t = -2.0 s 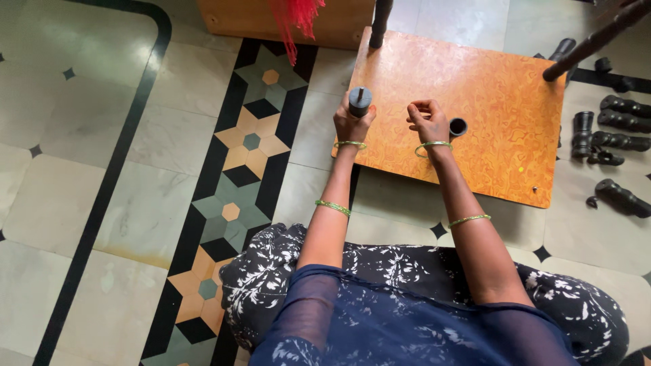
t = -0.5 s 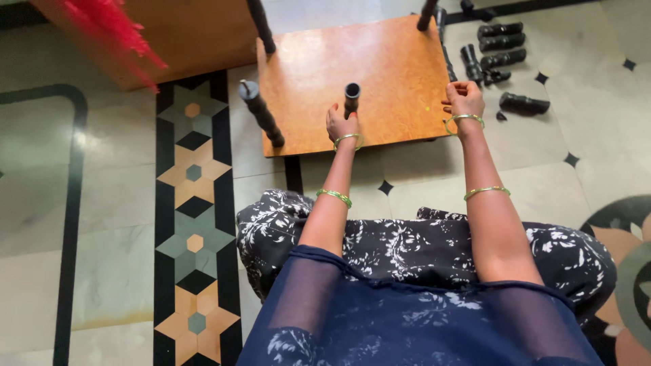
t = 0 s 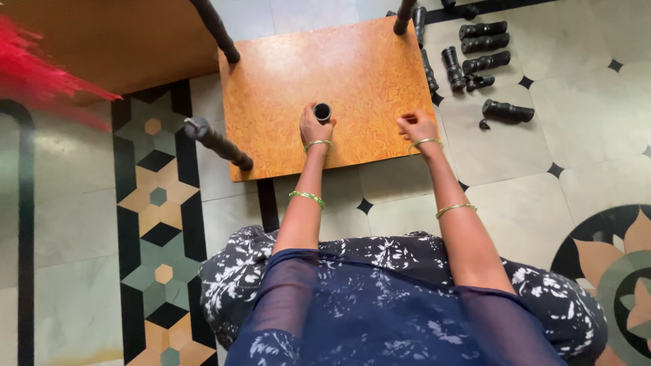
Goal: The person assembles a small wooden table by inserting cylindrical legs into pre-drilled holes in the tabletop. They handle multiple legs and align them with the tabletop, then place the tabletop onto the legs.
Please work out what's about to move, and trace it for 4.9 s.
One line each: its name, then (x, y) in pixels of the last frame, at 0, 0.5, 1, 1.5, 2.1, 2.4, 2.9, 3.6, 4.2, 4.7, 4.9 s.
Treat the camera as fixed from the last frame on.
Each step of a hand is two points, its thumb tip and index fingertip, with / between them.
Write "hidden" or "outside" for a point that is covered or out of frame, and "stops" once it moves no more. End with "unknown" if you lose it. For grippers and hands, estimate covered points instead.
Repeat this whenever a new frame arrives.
hollow black leg segment: (322, 113) (370, 102) (458, 113) (445, 110) (443, 115) (443, 112) (448, 104) (442, 115) stops
left hand: (334, 120)/(314, 103) (387, 110)/(366, 93) (389, 150)/(380, 124) (355, 155)/(364, 128) (353, 141)/(358, 123) stops
right hand: (399, 121)/(402, 118) (372, 132)/(375, 116) (436, 129)/(450, 119) (426, 128)/(440, 115) (426, 132)/(437, 122) (424, 131)/(436, 118) (428, 113)/(450, 87) (437, 120)/(444, 102) (435, 124)/(446, 100) (442, 122)/(445, 96) (435, 116)/(453, 99)

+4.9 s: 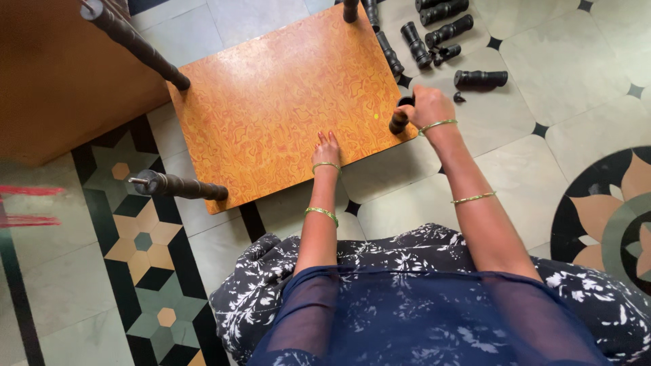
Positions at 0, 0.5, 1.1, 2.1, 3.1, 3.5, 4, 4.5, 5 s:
left hand: (329, 153)/(329, 131) (330, 151)/(330, 131) (338, 157)/(348, 135) (365, 177)/(374, 141) (368, 177)/(375, 139) stops
right hand: (398, 117)/(413, 96) (404, 120)/(409, 98) (392, 116)/(416, 103) (400, 123)/(401, 100) (394, 122)/(409, 98) (405, 124)/(401, 97) (400, 123)/(398, 102) (397, 119)/(405, 103) (405, 112)/(406, 102)

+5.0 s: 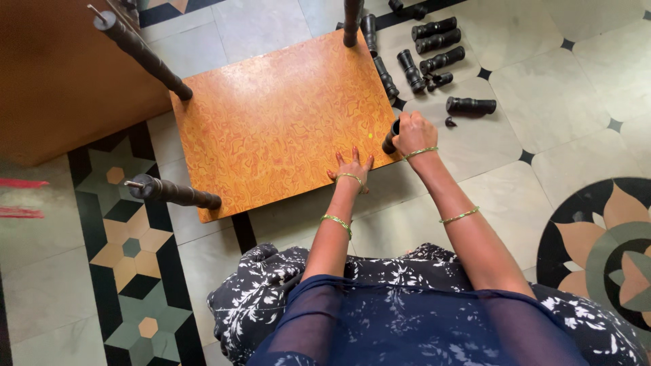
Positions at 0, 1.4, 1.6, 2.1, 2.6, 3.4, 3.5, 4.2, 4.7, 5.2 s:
hollow black leg segment: (392, 137) (385, 142) (385, 142) (385, 142) (385, 142) (385, 142) (385, 142) (376, 143) stops
short black leg connector: (442, 79) (442, 79) (442, 79) (442, 79) (440, 96) (401, 114) (397, 121) (381, 132) stops
right hand: (402, 132)/(403, 122) (396, 155)/(398, 153) (392, 157)/(389, 146) (434, 107)/(441, 88) (442, 104)/(445, 91) (398, 129)/(400, 105) (395, 133)/(395, 108) (385, 141)/(382, 124) (393, 140)/(382, 127) (378, 140)/(386, 120)

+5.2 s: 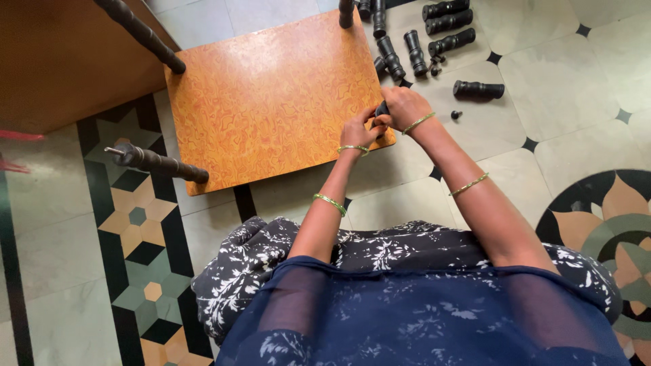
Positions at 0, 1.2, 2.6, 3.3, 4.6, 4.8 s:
left hand: (385, 128)/(377, 108) (381, 128)/(376, 107) (377, 129)/(374, 110) (392, 129)/(375, 104) (343, 130)/(319, 89) (344, 132)/(321, 90)
right hand: (381, 120)/(389, 99) (383, 107)/(397, 94) (382, 119)/(381, 102) (403, 85)/(410, 83) (391, 119)/(389, 115) (390, 102)/(394, 84)

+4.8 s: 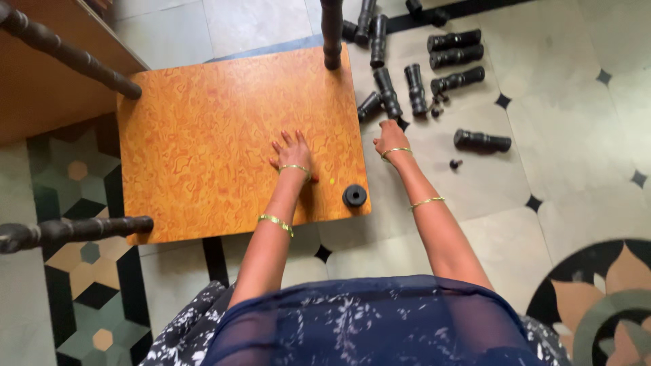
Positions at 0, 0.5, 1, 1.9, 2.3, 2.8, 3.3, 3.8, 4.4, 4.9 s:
black leg segment with screw tip: (368, 106) (377, 140) (412, 132) (365, 188) (359, 184) (343, 201) (344, 208) (339, 223) (343, 210) (345, 208)
left hand: (318, 179)/(295, 130) (319, 180)/(296, 131) (321, 178)/(299, 129) (356, 193)/(353, 170) (367, 184)/(350, 156) (361, 175)/(351, 156) stops
right hand: (375, 140)/(380, 121) (387, 136)/(385, 129) (405, 145)/(418, 136) (360, 171)/(383, 130) (355, 175)/(372, 137) (355, 181)/(350, 145) (357, 185)/(355, 154) (358, 192)/(338, 159) (365, 186)/(348, 150) (357, 189)/(354, 149)

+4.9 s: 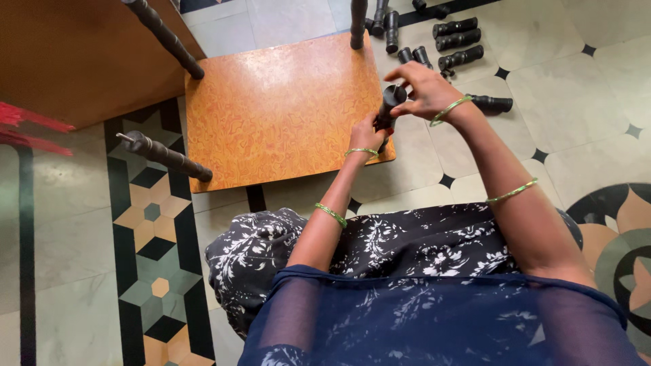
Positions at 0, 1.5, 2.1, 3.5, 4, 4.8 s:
hollow black leg segment: (380, 140) (377, 140) (379, 138) (375, 133) (380, 133) (352, 123)
short black leg connector: (382, 125) (379, 127) (380, 127) (378, 124) (382, 124) (354, 110)
left hand: (391, 130)/(380, 117) (388, 134)/(376, 115) (391, 135)/(378, 115) (384, 137)/(378, 122) (387, 140)/(380, 127) (276, 161)/(246, 174)
right hand: (392, 116)/(390, 81) (389, 110)/(385, 82) (386, 106)/(389, 81) (390, 103)/(401, 80) (399, 103)/(393, 80) (386, 126)/(387, 130)

